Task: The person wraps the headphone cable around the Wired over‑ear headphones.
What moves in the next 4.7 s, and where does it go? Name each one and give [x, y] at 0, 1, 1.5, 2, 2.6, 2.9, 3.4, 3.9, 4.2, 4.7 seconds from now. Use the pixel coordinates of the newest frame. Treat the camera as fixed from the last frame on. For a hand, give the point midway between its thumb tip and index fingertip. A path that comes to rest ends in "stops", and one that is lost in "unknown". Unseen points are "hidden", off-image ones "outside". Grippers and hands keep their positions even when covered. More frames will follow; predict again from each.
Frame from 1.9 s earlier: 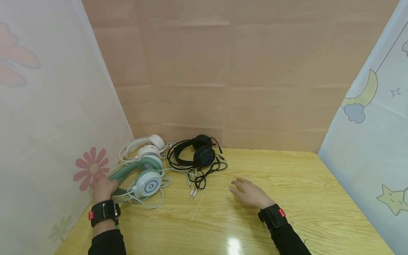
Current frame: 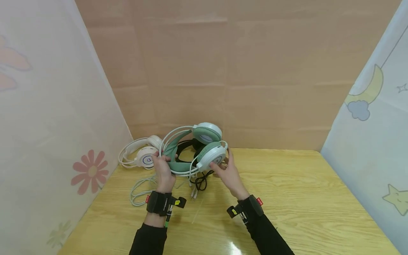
mint green wired headphones: [194, 149] [205, 151] [205, 153] [200, 148] [193, 142] [184, 140] [185, 140] [182, 137] [187, 139] [196, 142]
left hand: [166, 155] [183, 157] [183, 155] [176, 160] [174, 159] [166, 159] [167, 157] [164, 156] [169, 156] [175, 156]
right hand: [222, 155] [229, 155] [227, 154] [225, 155] [200, 180] [212, 172] [221, 169] [232, 158] [227, 162] [224, 162]

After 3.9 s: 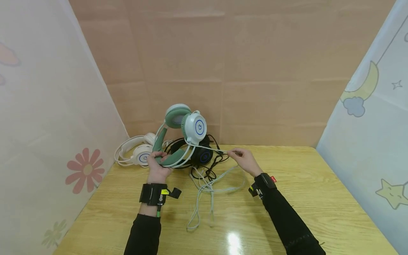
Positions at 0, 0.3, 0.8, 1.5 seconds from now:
mint green wired headphones: [180, 135] [185, 137] [194, 140] [202, 154]
left hand: [162, 155] [168, 155] [174, 155] [178, 158]
right hand: [231, 155] [226, 160] [223, 160] [231, 146]

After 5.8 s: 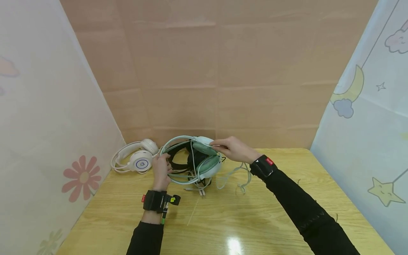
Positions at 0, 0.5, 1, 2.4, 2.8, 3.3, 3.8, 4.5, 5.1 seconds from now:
mint green wired headphones: [192, 159] [191, 156] [192, 152] [188, 147] [184, 146] [180, 144] [184, 144] [195, 145] [199, 150]
left hand: [169, 158] [168, 159] [168, 162] [169, 163] [166, 163] [164, 163] [165, 157] [175, 157] [177, 158]
right hand: [215, 149] [218, 154] [208, 164] [215, 170] [221, 170] [225, 169] [223, 173] [223, 172] [231, 154]

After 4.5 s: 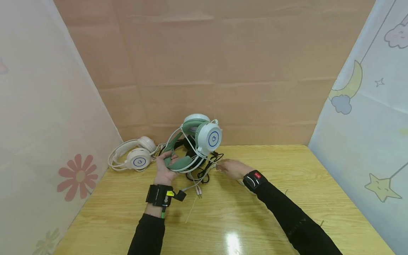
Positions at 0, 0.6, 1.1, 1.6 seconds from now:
mint green wired headphones: [193, 143] [197, 148] [200, 157] [208, 169]
left hand: [173, 155] [174, 156] [177, 159] [185, 162]
right hand: [221, 170] [229, 151] [226, 150] [223, 146]

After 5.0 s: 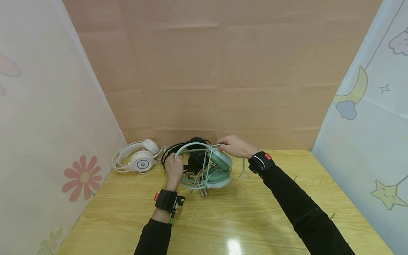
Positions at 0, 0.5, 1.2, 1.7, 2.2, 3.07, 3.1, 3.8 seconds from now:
mint green wired headphones: [203, 166] [196, 162] [195, 160] [195, 158] [193, 157] [192, 154] stops
left hand: [182, 159] [175, 158] [176, 156] [173, 157] [170, 157] stops
right hand: [223, 151] [219, 155] [212, 161] [210, 164] [212, 163] [199, 168] [199, 168] [205, 176]

